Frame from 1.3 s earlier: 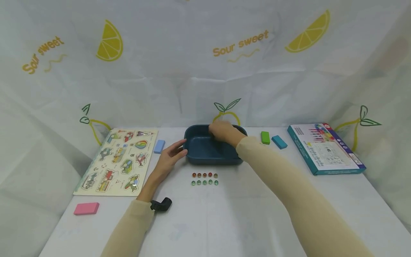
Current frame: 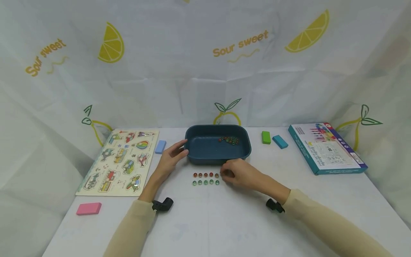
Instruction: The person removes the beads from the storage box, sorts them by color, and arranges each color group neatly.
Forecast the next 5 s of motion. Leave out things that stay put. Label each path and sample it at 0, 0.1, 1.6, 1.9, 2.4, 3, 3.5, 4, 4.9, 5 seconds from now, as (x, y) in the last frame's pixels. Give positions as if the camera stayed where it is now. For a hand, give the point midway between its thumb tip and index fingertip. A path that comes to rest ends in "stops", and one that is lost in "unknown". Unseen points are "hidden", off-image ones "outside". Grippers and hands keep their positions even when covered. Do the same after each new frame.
red glass bead: hidden hidden hidden hidden (227, 162) (227, 175) stops
right hand: (226, 178) (226, 178) (226, 140) (226, 141) (232, 164) (232, 179) (231, 159) (226, 133) (221, 139) (221, 143)

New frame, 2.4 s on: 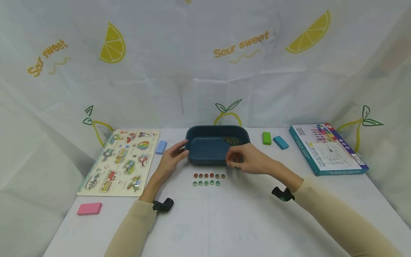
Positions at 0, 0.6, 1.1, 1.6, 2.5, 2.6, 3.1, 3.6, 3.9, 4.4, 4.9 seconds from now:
red glass bead: (227, 163) (228, 176) stops
red glass bead: hidden hidden hidden hidden (217, 139) (217, 142) (233, 173) stops
right hand: (232, 165) (232, 180) (231, 160) (226, 134) (222, 139) (221, 144) (237, 176) (237, 179) (238, 160) (233, 147) (234, 148)

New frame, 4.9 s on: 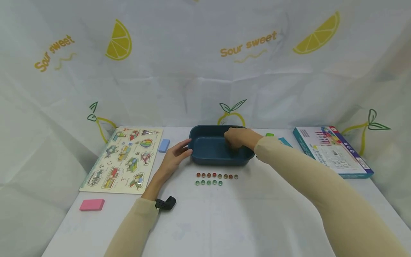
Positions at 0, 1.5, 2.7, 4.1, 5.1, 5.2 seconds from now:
right hand: (237, 149) (230, 184) (238, 140) (245, 178) (245, 153) (242, 142)

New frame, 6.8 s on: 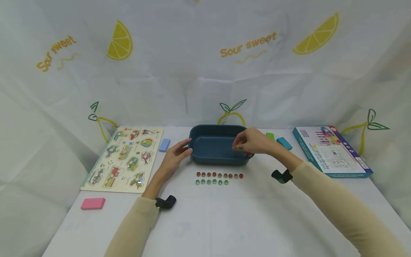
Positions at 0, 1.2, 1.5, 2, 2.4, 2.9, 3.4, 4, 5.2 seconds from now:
red glass bead: (234, 149) (246, 176) stops
red glass bead: hidden hidden hidden hidden hidden hidden (236, 147) (251, 176) (251, 176)
right hand: (239, 149) (252, 170) (245, 142) (240, 134) (240, 133) (240, 136) (241, 148) (257, 177) (243, 140)

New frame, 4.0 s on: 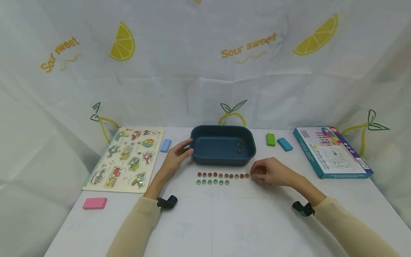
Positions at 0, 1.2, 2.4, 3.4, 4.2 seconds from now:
red glass bead: (240, 151) hidden (242, 152) (257, 174) (257, 175)
right hand: (258, 177) (244, 140) (248, 152) (262, 176) (241, 139)

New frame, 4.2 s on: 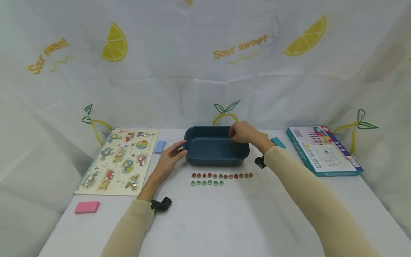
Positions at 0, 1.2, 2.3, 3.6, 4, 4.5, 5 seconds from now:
green glass bead: hidden (229, 167) (227, 184) stops
green glass bead: hidden hidden hidden (231, 149) (235, 179) (232, 183) (233, 183)
right hand: (235, 139) (233, 169) (233, 164) (237, 151) (240, 183) (237, 185) (236, 157)

